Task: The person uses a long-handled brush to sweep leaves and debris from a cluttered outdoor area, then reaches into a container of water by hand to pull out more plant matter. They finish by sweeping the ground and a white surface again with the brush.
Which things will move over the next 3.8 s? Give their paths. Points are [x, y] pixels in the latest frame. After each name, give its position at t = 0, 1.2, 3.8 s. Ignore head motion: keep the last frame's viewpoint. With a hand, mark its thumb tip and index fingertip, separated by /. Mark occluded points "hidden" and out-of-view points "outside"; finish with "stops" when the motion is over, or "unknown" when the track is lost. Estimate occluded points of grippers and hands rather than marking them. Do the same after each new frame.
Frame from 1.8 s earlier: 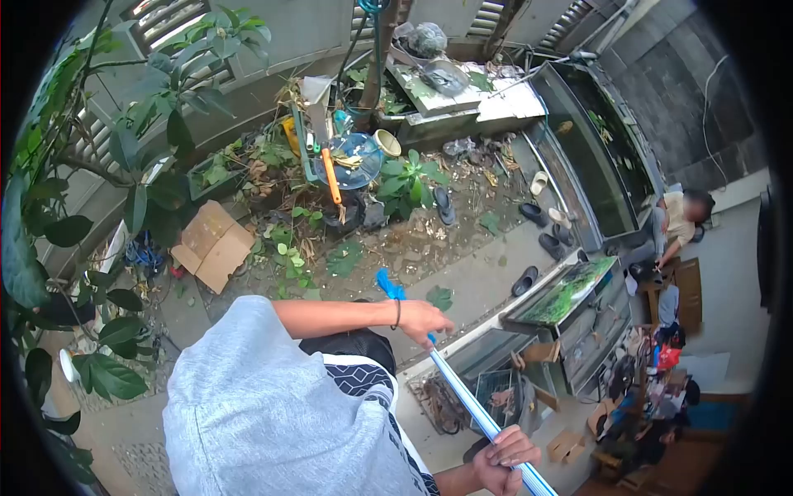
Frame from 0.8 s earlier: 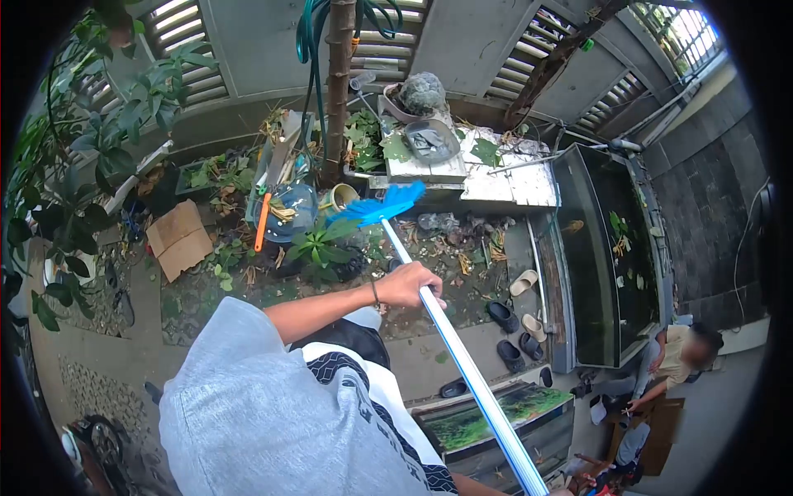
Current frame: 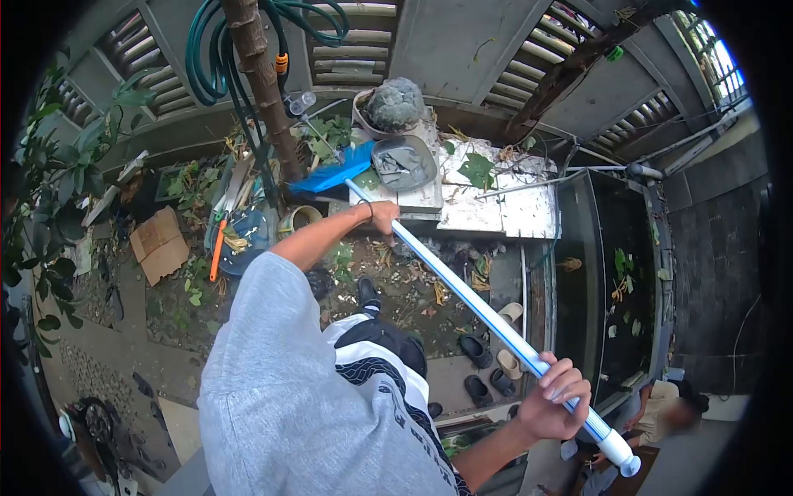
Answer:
blue long-handled broom: [428, 258] [440, 265] [610, 271]
left hand: [392, 242]/[388, 231] [403, 255]/[399, 250] [563, 271]/[560, 265]
right hand: [587, 398]/[562, 403] [675, 417]/[646, 432] [708, 401]/[701, 396]

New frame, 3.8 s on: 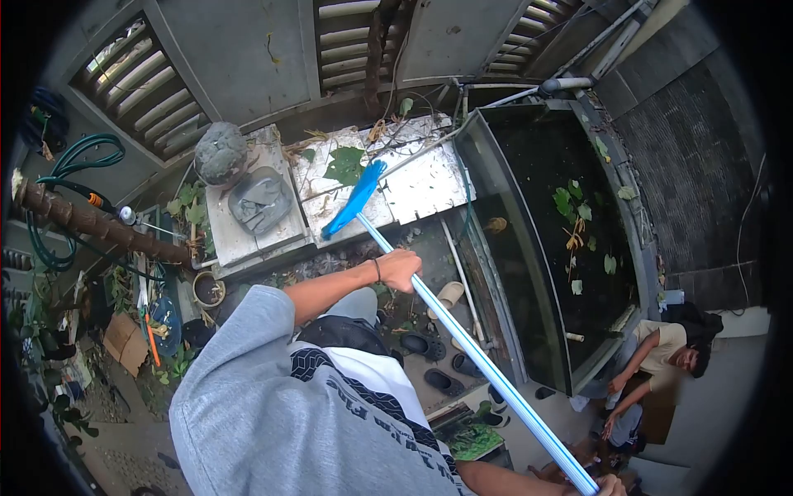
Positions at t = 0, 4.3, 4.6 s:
blue long-handled broom: [434, 305] [449, 139] [448, 137]
left hand: [409, 289]/[406, 280] [410, 169]/[413, 168] [412, 161]/[410, 158]
right hand: outside [719, 249]/[698, 249] [620, 157]/[613, 172]

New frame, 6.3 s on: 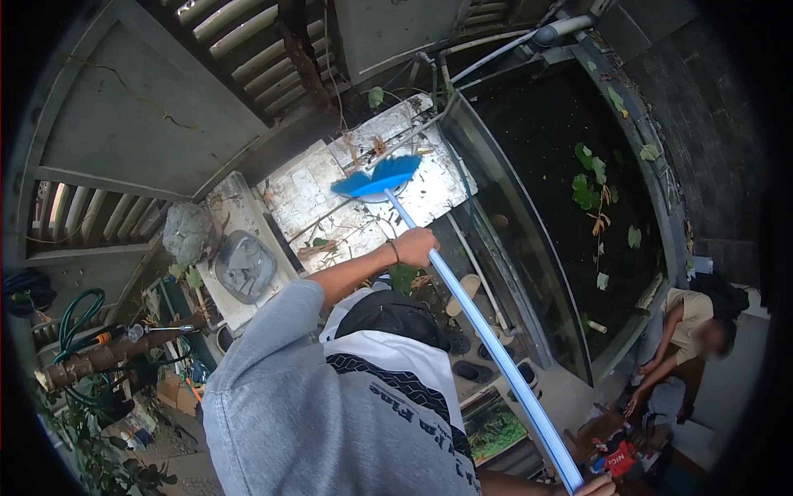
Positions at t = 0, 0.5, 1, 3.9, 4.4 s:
blue long-handled broom: [451, 283] [448, 230] [436, 248] [528, 344] [520, 415]
left hand: [428, 259]/[430, 254] [435, 204]/[430, 202] [417, 224]/[416, 218] [489, 288]/[481, 287] [489, 356]/[479, 360]
right hand: outside [609, 445]/[593, 455] outside outside outside

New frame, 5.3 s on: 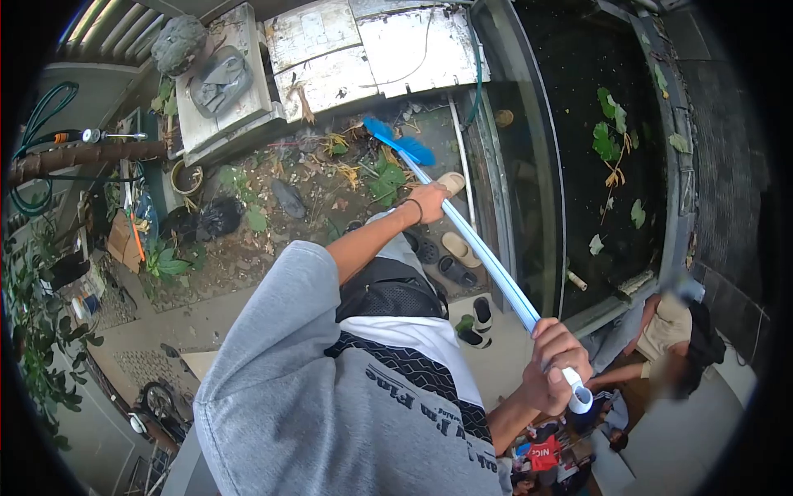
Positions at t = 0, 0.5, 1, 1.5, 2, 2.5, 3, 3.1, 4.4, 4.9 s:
blue long-handled broom: [461, 226] [434, 301] [382, 339] [381, 344] [455, 295] [526, 296] [501, 353] [516, 352] [478, 320] [486, 276]
large green leaf: [387, 184] [387, 184] [387, 184] [387, 184] [387, 184] [387, 184] [372, 303] [325, 287] stops
left hand: [440, 210]/[442, 203] [417, 271]/[418, 266] [381, 279]/[385, 271] [387, 299]/[385, 288] [441, 265]/[437, 260] [512, 263]/[502, 260] [481, 319]/[473, 319] [508, 308]/[495, 311] [457, 274]/[453, 270] [482, 228]/[478, 225]
right hand: [555, 374]/[552, 369] outside outside outside [520, 423]/[525, 423] [599, 448]/[595, 442] [620, 459]/[615, 451] [611, 487]/[608, 477] [540, 423]/[545, 421] [518, 414]/[523, 414]

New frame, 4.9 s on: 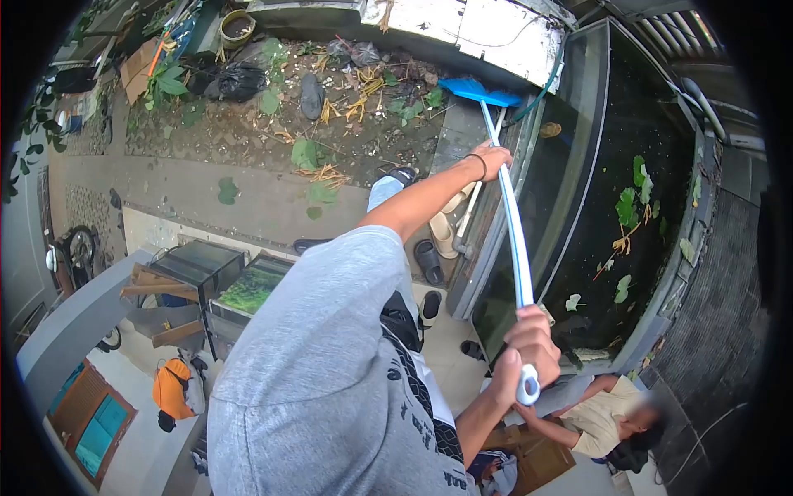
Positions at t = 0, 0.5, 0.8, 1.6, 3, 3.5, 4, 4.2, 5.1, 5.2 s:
blue long-handled broom: [508, 193] [471, 244] [503, 207] [481, 213] [374, 157] [342, 85] [317, 64] [314, 43] [430, 130] [425, 152]
left hand: [503, 178]/[500, 174] [451, 219]/[448, 214] [493, 188]/[489, 183] [476, 195]/[477, 189] [328, 167]/[328, 160] [319, 117]/[317, 116] [309, 102]/[307, 101] [318, 96]/[317, 93] [417, 147]/[417, 146] [407, 162]/[408, 160]
right hand: [517, 365]/[519, 371] [605, 439]/[591, 426] [535, 444]/[543, 421] [456, 414]/[475, 401] [576, 164]/[563, 184] [488, 15]/[490, 40] outside outside [606, 307]/[583, 328] [582, 351]/[564, 364]

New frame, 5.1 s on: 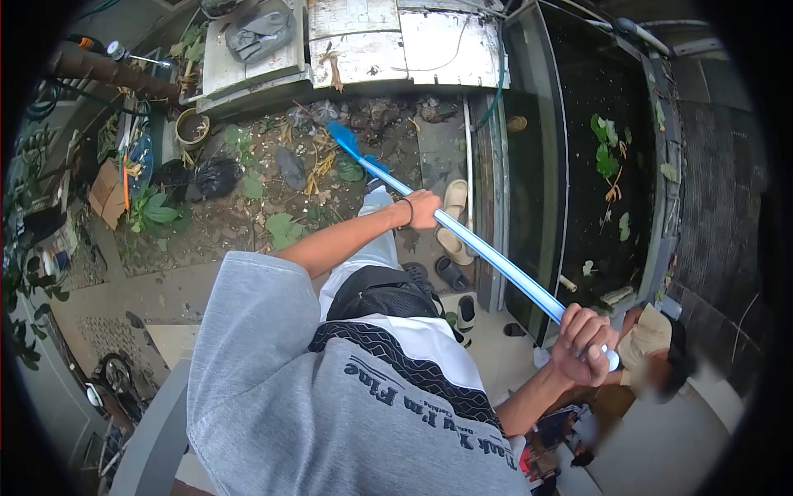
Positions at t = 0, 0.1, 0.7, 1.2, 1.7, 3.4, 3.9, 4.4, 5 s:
blue long-handled broom: [458, 231] [459, 247] [405, 277] [374, 263] [359, 308] hidden hidden [313, 227] [276, 371]
dark gray sandal: [291, 169] [291, 169] [291, 169] [291, 169] hidden hidden hidden [157, 280] [157, 280]
left hand: [434, 220]/[433, 217] [430, 233]/[429, 230] [386, 244]/[382, 242] [357, 222]/[349, 222] [341, 272]/[335, 271] unknown
right hand: [594, 352]/[588, 355] [589, 366]/[584, 368] [486, 400]/[494, 390] [455, 406]/[468, 396] [510, 437]/[511, 428] unknown

